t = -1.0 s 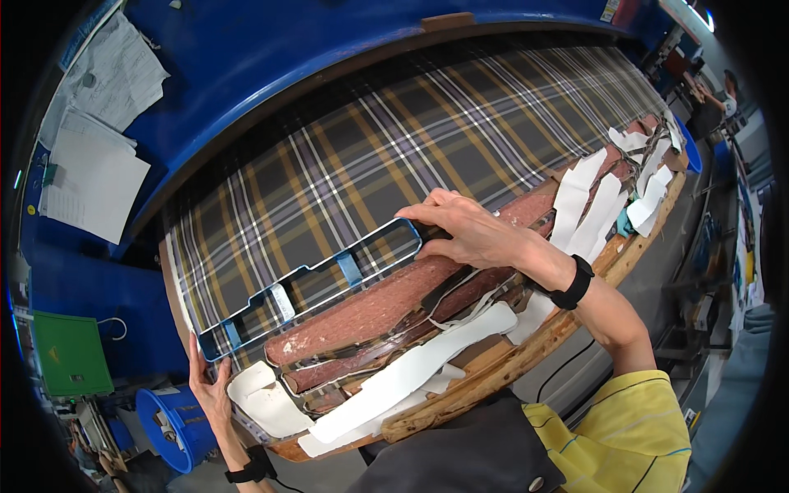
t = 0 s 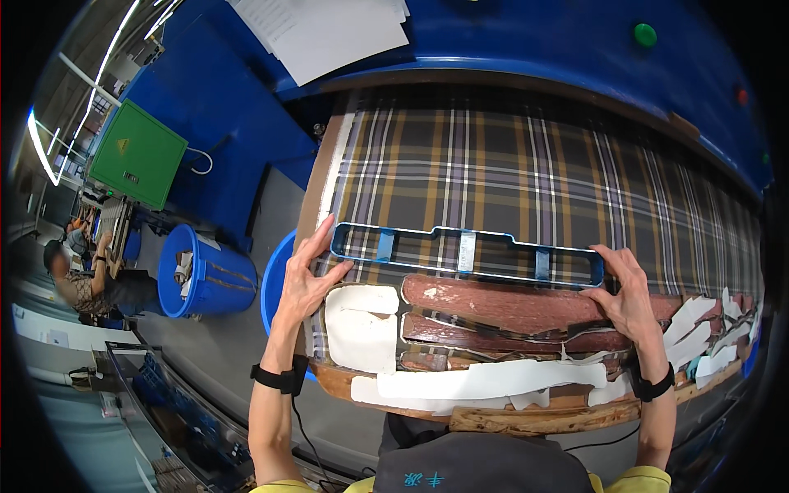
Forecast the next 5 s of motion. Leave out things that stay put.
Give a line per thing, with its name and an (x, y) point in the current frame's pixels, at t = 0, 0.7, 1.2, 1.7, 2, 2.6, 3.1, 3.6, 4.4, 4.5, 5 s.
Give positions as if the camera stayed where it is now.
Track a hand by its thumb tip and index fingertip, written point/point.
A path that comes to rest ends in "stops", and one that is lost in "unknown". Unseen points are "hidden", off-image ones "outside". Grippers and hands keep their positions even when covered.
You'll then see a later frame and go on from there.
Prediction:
long blue metal cutting die: (466, 253) (465, 253) (468, 253) (463, 252) (466, 253) (468, 250) (469, 256) (440, 266) (486, 289) (486, 289) hidden
wooden sliding cutting table with plaid fabric: (561, 314) (561, 314) (561, 314) (561, 314) (561, 314) (561, 314) (561, 314) (561, 314) (563, 326) (569, 333) (631, 403)
left hand: (350, 268)/(332, 216) (351, 267)/(332, 215) (344, 265)/(327, 218) (334, 265)/(320, 219) (335, 262)/(321, 214) (348, 265)/(331, 215) (336, 276)/(327, 227) (322, 267)/(310, 222) (522, 411)/(526, 386) (526, 405)/(524, 386) (647, 350)/(717, 340)

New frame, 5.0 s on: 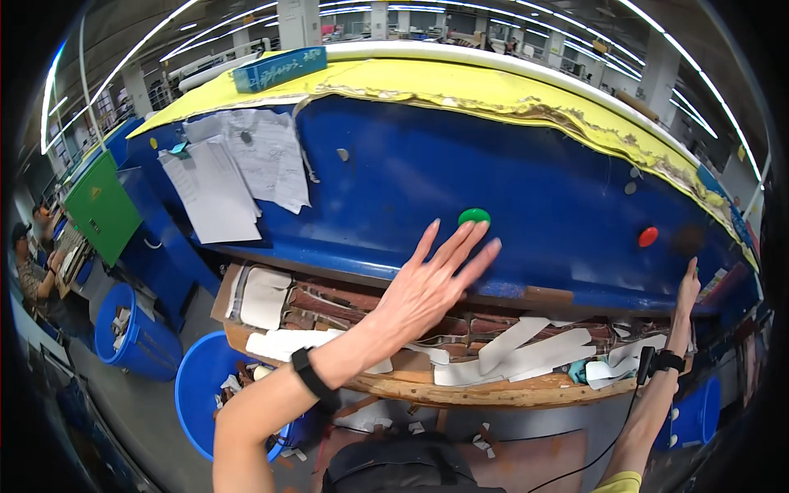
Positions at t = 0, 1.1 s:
wooden sliding cutting table with plaid fabric: (456, 333) (415, 350)
left hand: (457, 292)/(492, 241) (374, 364)/(373, 350)
right hand: (694, 258)/(694, 265) (512, 374)/(513, 381)

